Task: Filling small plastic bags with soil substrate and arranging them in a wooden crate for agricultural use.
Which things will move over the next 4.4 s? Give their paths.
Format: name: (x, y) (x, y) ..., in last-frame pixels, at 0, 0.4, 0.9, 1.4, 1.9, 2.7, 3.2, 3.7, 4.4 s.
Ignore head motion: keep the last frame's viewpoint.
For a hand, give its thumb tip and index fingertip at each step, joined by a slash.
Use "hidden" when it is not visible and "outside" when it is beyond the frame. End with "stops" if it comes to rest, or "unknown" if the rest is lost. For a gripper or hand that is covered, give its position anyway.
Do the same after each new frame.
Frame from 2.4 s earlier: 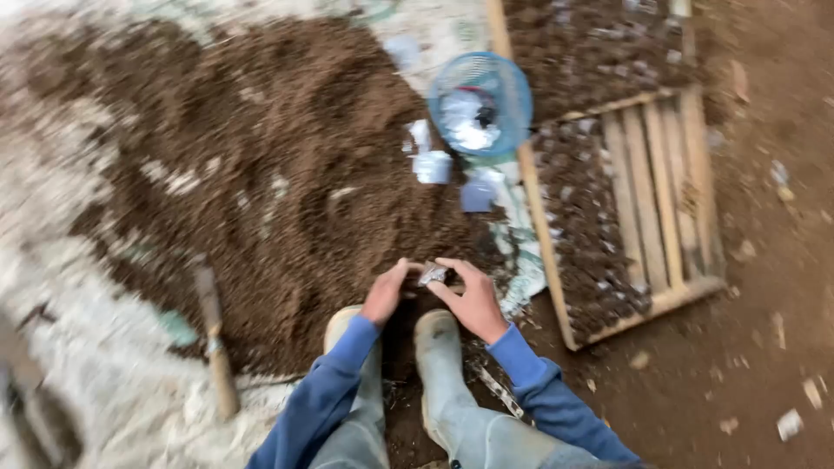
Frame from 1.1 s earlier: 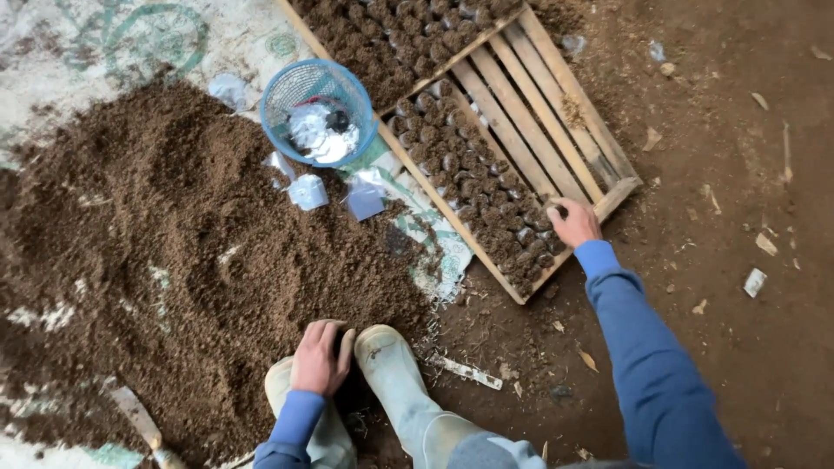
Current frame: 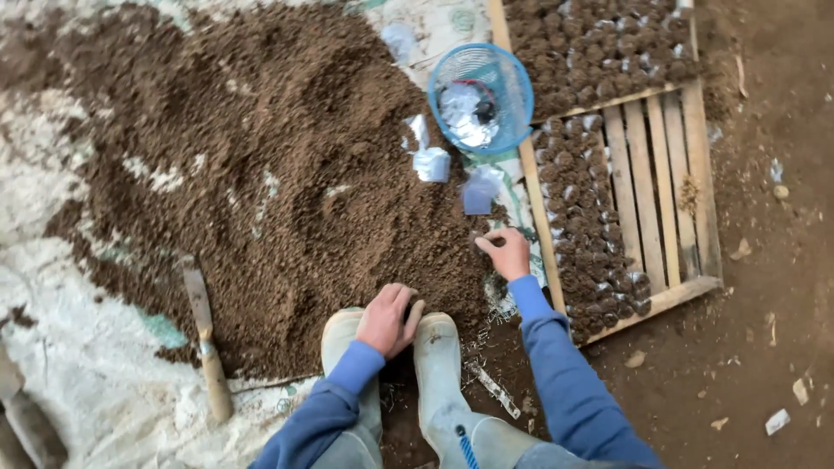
small clear plastic bag: (480, 240) (420, 272) (416, 289) (419, 291) (416, 282) (413, 296) (409, 278) stops
left hand: (421, 304)/(416, 296) (432, 297)/(421, 290) (415, 282)/(415, 280) (425, 293)/(419, 289) (416, 284)/(416, 286) (416, 283)/(411, 289) (426, 284)/(401, 275) (425, 281)/(398, 272) (417, 289)/(422, 283)
right hand: (479, 237)/(487, 236) (437, 274)/(437, 268) (436, 287)/(432, 280) (431, 273)/(433, 286) (433, 273)/(433, 283) (426, 291)/(426, 286) (437, 276)/(435, 274) (437, 275)/(435, 280) (431, 279)/(429, 282)

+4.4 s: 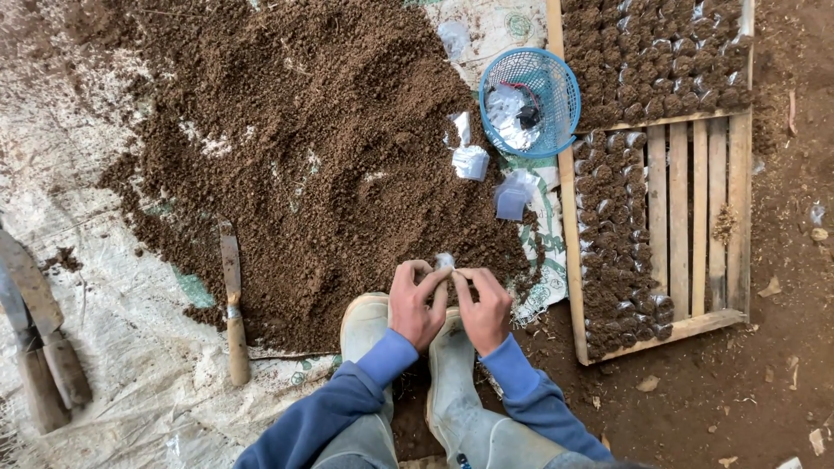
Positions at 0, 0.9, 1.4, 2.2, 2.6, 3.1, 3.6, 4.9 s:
small clear plastic bag: (444, 263) (446, 271) (457, 271) (440, 264) (425, 267) (417, 260) (418, 261) (423, 267)
left hand: (443, 280)/(449, 274) (436, 272)/(436, 273) (445, 278)/(447, 280) (436, 268)/(437, 263) (430, 270)/(418, 258) (421, 265)/(409, 256) (417, 256)/(413, 251) (419, 272)/(421, 262)
right hand: (456, 272)/(453, 275) (459, 274)/(463, 274) (462, 271)/(465, 268) (442, 284)/(441, 280) (451, 249)/(448, 243) (412, 272)/(407, 237) (421, 261)/(435, 254) (432, 268)/(433, 263)

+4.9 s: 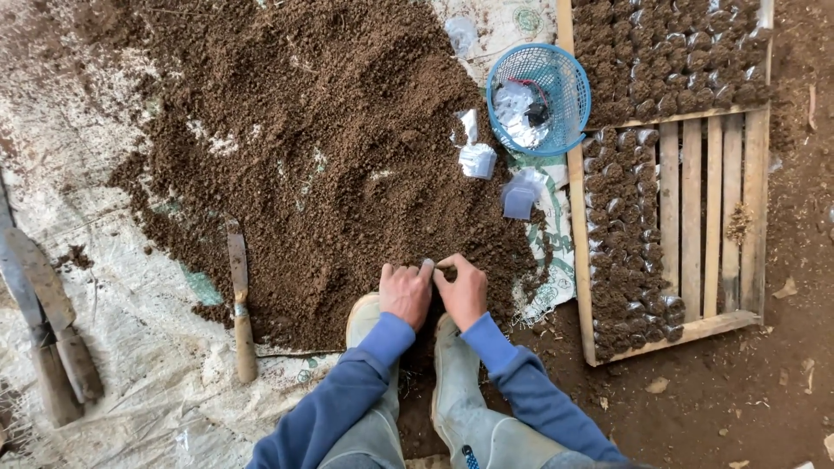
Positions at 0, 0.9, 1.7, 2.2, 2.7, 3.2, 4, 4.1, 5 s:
small clear plastic bag: (431, 271) (430, 269) (429, 271) (429, 271) (428, 272) (427, 272) (420, 265) (408, 261) (422, 269)
left hand: (427, 277)/(429, 266) (427, 274)/(429, 261) (423, 276)/(427, 260) (427, 281)/(429, 260) (427, 271)/(421, 259) (408, 246)/(439, 263) (405, 240)/(425, 255) (391, 235)/(416, 248) (413, 242)/(433, 257)
right hand: (440, 272)/(441, 268) (441, 272)/(445, 266) (433, 273)/(438, 258) (434, 271)/(440, 255) (440, 268)/(443, 266) (442, 275)/(442, 272) (451, 259)/(445, 249) (444, 273)/(437, 257) (437, 269)/(438, 258)

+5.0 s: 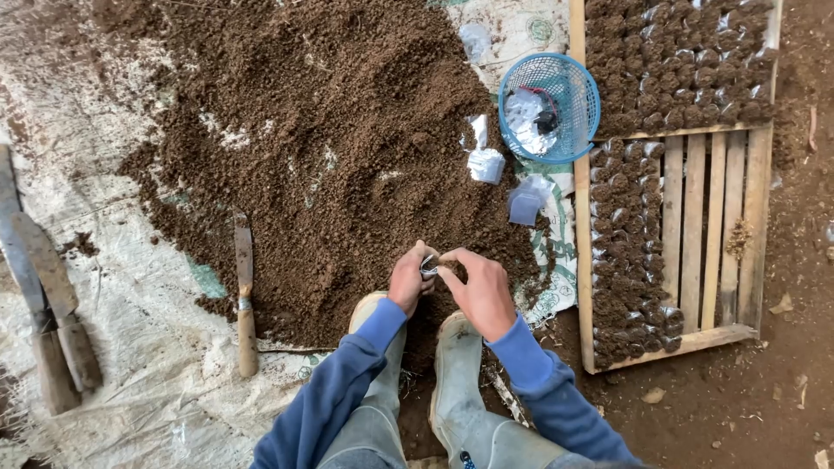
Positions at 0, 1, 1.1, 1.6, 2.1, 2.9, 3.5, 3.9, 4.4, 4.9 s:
small clear plastic bag: (427, 268) (428, 267) (428, 267) (435, 271) (428, 265) (413, 258) (422, 264) stops
left hand: (420, 241)/(439, 257) (420, 240)/(441, 256) (419, 241)/(442, 257) (434, 251)/(444, 263) (413, 237)/(442, 258) (397, 231)/(429, 248) (410, 234)/(435, 255) (420, 235)/(437, 259) stops
right hand: (445, 269)/(446, 258) (443, 274)/(439, 264) (435, 278)/(431, 269) (445, 264)/(441, 260) (438, 282)/(438, 270) (453, 262)/(443, 254) (448, 281)/(446, 273) (441, 271)/(439, 258) stops

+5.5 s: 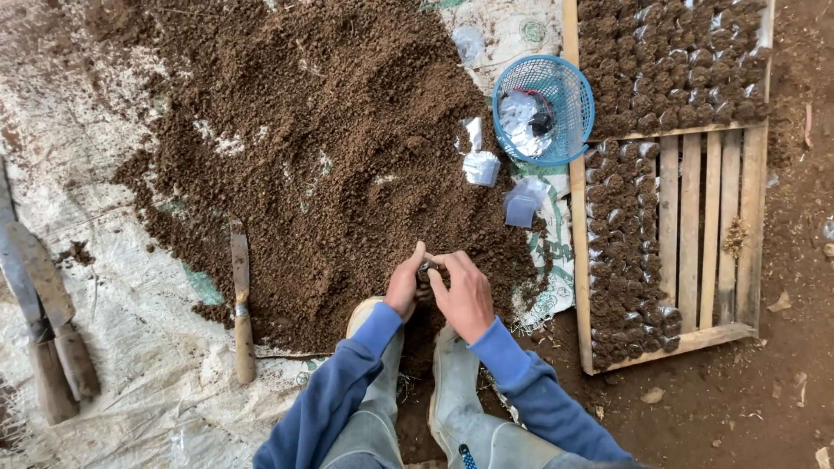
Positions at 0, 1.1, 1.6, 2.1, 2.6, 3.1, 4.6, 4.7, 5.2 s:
small clear plastic bag: (426, 271) (429, 271) (427, 272) (425, 275) (424, 272) (404, 263) (419, 269) stops
left hand: (419, 243)/(437, 267) (421, 249)/(438, 273) (422, 248)/(437, 267) (417, 248)/(434, 268) (418, 244)/(433, 261) (382, 232)/(413, 258) (404, 238)/(424, 263) stops
right hand: (435, 270)/(436, 264) (434, 281)/(435, 276) (430, 285)/(429, 275) (428, 291)/(426, 278) (433, 292)/(423, 268) (443, 262)/(435, 244) (447, 264)/(431, 250) (442, 274)/(430, 268) (438, 286)/(425, 274)

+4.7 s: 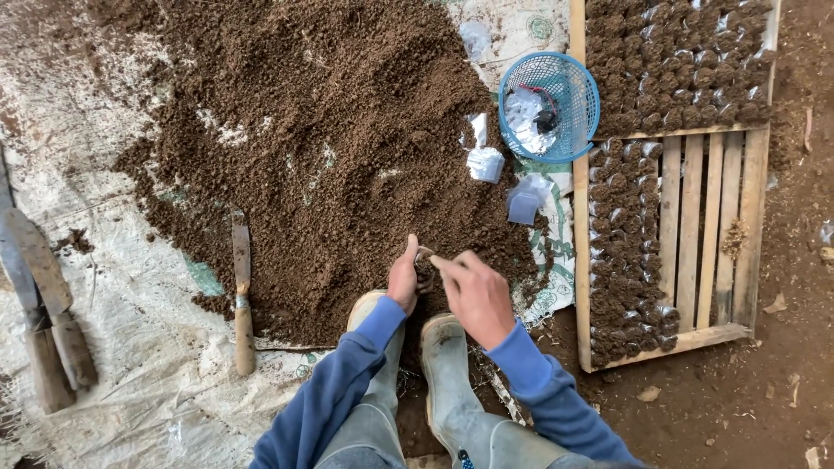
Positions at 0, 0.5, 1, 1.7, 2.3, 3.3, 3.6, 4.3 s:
right hand: (449, 270)/(437, 264) (444, 282)/(431, 269) (445, 285)/(430, 265) (439, 269)/(441, 257) (453, 253)/(460, 238) (450, 275)/(440, 253) (458, 279)/(438, 263) (451, 274)/(435, 266)

